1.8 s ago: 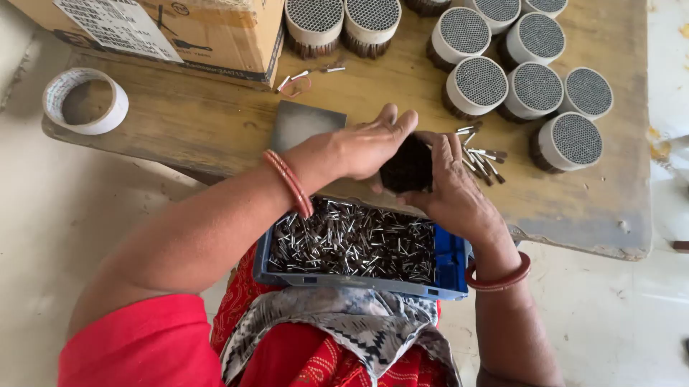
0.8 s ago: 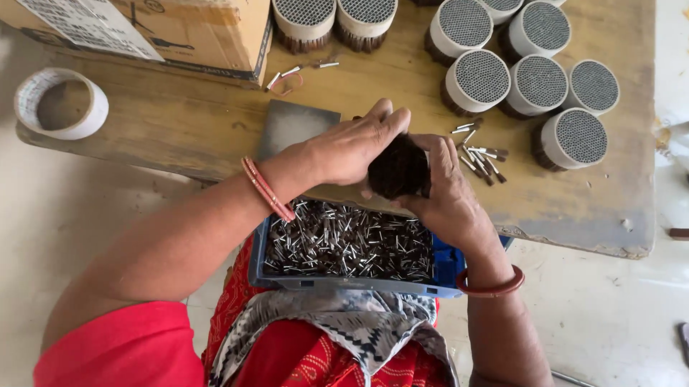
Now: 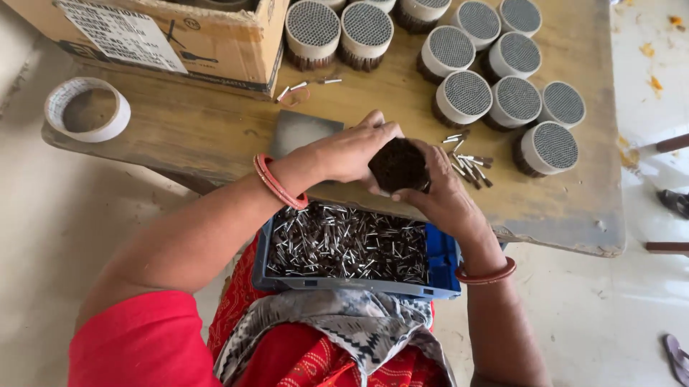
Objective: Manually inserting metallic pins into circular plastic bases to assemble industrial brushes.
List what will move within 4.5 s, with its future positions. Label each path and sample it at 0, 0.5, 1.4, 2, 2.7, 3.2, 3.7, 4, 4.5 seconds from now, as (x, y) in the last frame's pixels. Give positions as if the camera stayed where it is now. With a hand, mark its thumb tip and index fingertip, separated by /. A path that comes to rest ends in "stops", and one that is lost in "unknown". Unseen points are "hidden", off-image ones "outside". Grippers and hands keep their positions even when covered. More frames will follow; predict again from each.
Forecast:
white ring packed with brown bristle pins: (398, 168) (390, 168) (335, 149) (335, 154) (351, 164) (333, 148) (350, 157) (354, 181) (362, 174)
blue plastic crate of pins: (358, 244) (358, 244) (368, 244) (368, 254) (391, 259) (385, 252) (379, 245) stops
left hand: (376, 188)/(398, 141) (384, 205)/(389, 142) (351, 176)/(326, 115) (351, 182)/(327, 121) (368, 200)/(343, 131) (359, 200)/(321, 104) (367, 185)/(333, 121) (368, 214)/(354, 148) (384, 211)/(362, 140)
right hand: (394, 199)/(409, 142) (390, 194)/(409, 150) (350, 202)/(357, 176) (360, 202)/(368, 180) (393, 223)/(415, 191) (389, 215)/(409, 187) (383, 206)/(402, 178) (383, 213)/(397, 186) (386, 207)/(396, 188)

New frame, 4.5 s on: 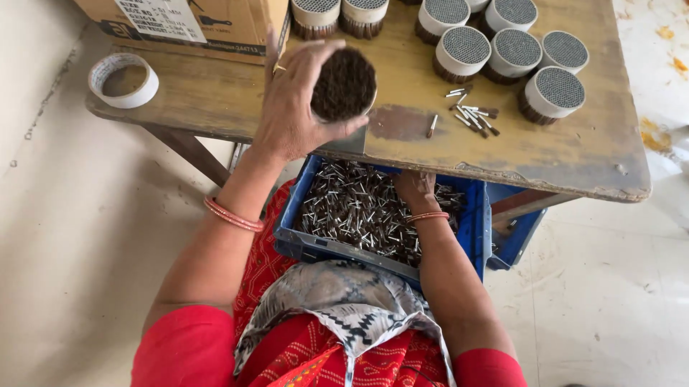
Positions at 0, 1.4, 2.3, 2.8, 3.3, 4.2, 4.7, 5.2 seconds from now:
white ring packed with brown bristle pins: (343, 85) (336, 108) (348, 110) (337, 110) (336, 89) (342, 107) (332, 86) (326, 73)
blue plastic crate of pins: (382, 214) (389, 209) stops
left hand: (368, 125)/(340, 49) (355, 141)/(313, 59) (364, 148)/(348, 79) (356, 142)/(312, 63) (359, 112)/(321, 62) (360, 142)/(319, 62) (354, 110)/(314, 54) (348, 115)/(320, 42)
right hand: (388, 170)/(397, 151) (398, 168)/(411, 146) (400, 169)/(416, 146) (401, 170)/(417, 146) (404, 167)/(416, 141) stops

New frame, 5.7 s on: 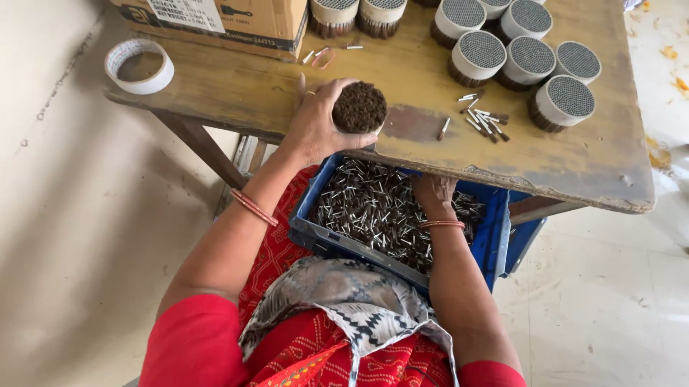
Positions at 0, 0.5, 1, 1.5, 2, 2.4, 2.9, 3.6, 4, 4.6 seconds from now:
white ring packed with brown bristle pins: (358, 110) (359, 103) (355, 80) (371, 79) (435, 60) (452, 38) (446, 34) stops
empty white ring: (139, 67) (139, 67) (139, 67) (139, 67) (139, 67) (139, 67) (139, 67) (373, 86) (428, 114) (434, 130)
left hand: (376, 143)/(357, 82) (373, 135)/(332, 61) (372, 109)/(332, 50) (386, 120)/(357, 56) (406, 84)/(439, 38) (435, 55)/(461, 43) (359, 44)/(364, 7) (364, 120)/(358, 114) (374, 124)/(410, 84) (387, 183)/(370, 142)
right hand: (410, 175)/(428, 147) (408, 170)/(426, 149) (405, 169)/(424, 144) (397, 167)/(408, 147) (393, 164)/(404, 147) (394, 164)/(406, 145) (392, 165)/(403, 146) (362, 200)/(373, 156) (383, 198)/(395, 167) (421, 207)/(441, 198)

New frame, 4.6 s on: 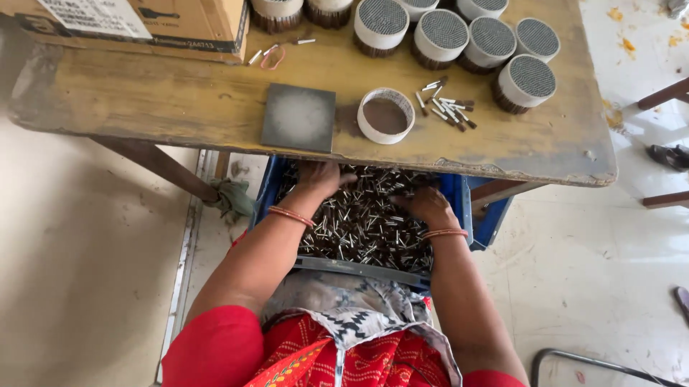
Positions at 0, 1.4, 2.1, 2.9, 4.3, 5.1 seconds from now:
bunch of metal bristle pins: hidden (378, 212) (381, 218) (375, 220) (365, 218) (363, 217)
left hand: (357, 180)/(334, 141) (386, 197)/(393, 206) (392, 208)/(394, 208) (385, 187)/(388, 191) stops
right hand: (393, 199)/(413, 186) (380, 223)/(387, 200) (406, 198)/(409, 189) (384, 211)/(385, 200) (376, 212)/(376, 201) (367, 219)/(370, 203)

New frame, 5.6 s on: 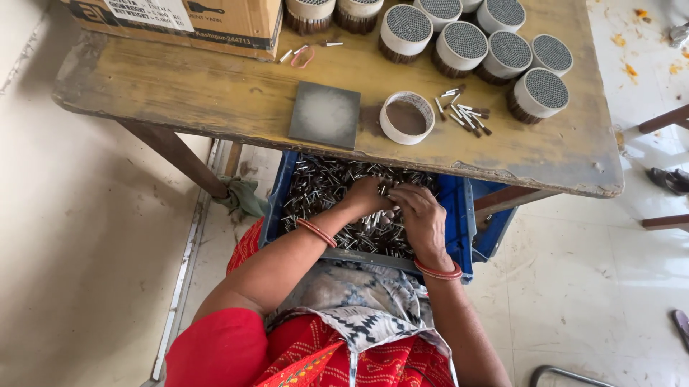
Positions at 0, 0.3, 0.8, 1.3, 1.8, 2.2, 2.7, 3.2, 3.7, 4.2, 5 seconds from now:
left hand: (395, 206)/(391, 195) (395, 179)/(396, 177) (379, 169)/(384, 172) (398, 179)/(403, 188) (398, 206)/(397, 191) (398, 194)/(402, 187) (394, 209)/(391, 186) (399, 188)/(397, 175) (400, 185)/(402, 176) (392, 210)/(393, 193) (398, 184)/(399, 178)
right hand: (397, 199)/(392, 189) (387, 200)/(389, 188) (369, 225)/(370, 193) (380, 212)/(388, 196) (412, 201)/(411, 191) (376, 216)/(396, 172) (397, 200)/(394, 188) (395, 201)/(397, 192) (416, 192)/(414, 183) (375, 216)/(383, 174) (396, 195)/(397, 188)

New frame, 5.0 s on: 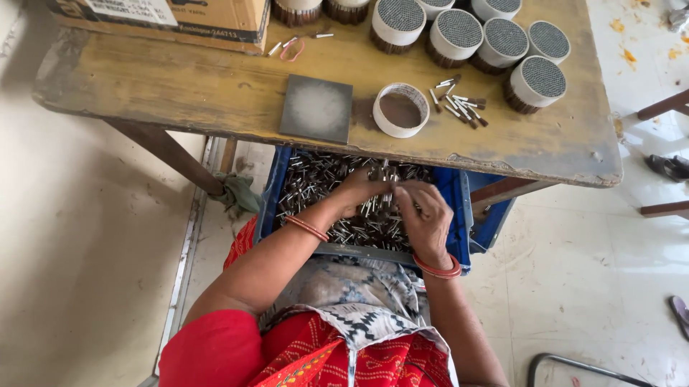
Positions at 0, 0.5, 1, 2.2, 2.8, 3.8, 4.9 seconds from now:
left hand: (396, 182)/(397, 176) (396, 191)/(399, 187) (391, 198)/(390, 180) (398, 187)/(401, 178) (384, 200)/(384, 183) (394, 195)/(389, 179) (382, 170)/(386, 171)
right hand: (394, 194)/(396, 187) (416, 190)/(413, 182) (383, 206)/(393, 177) (414, 190)/(415, 181) (379, 203)/(380, 189) (399, 194)/(402, 185) (379, 218)/(368, 206)

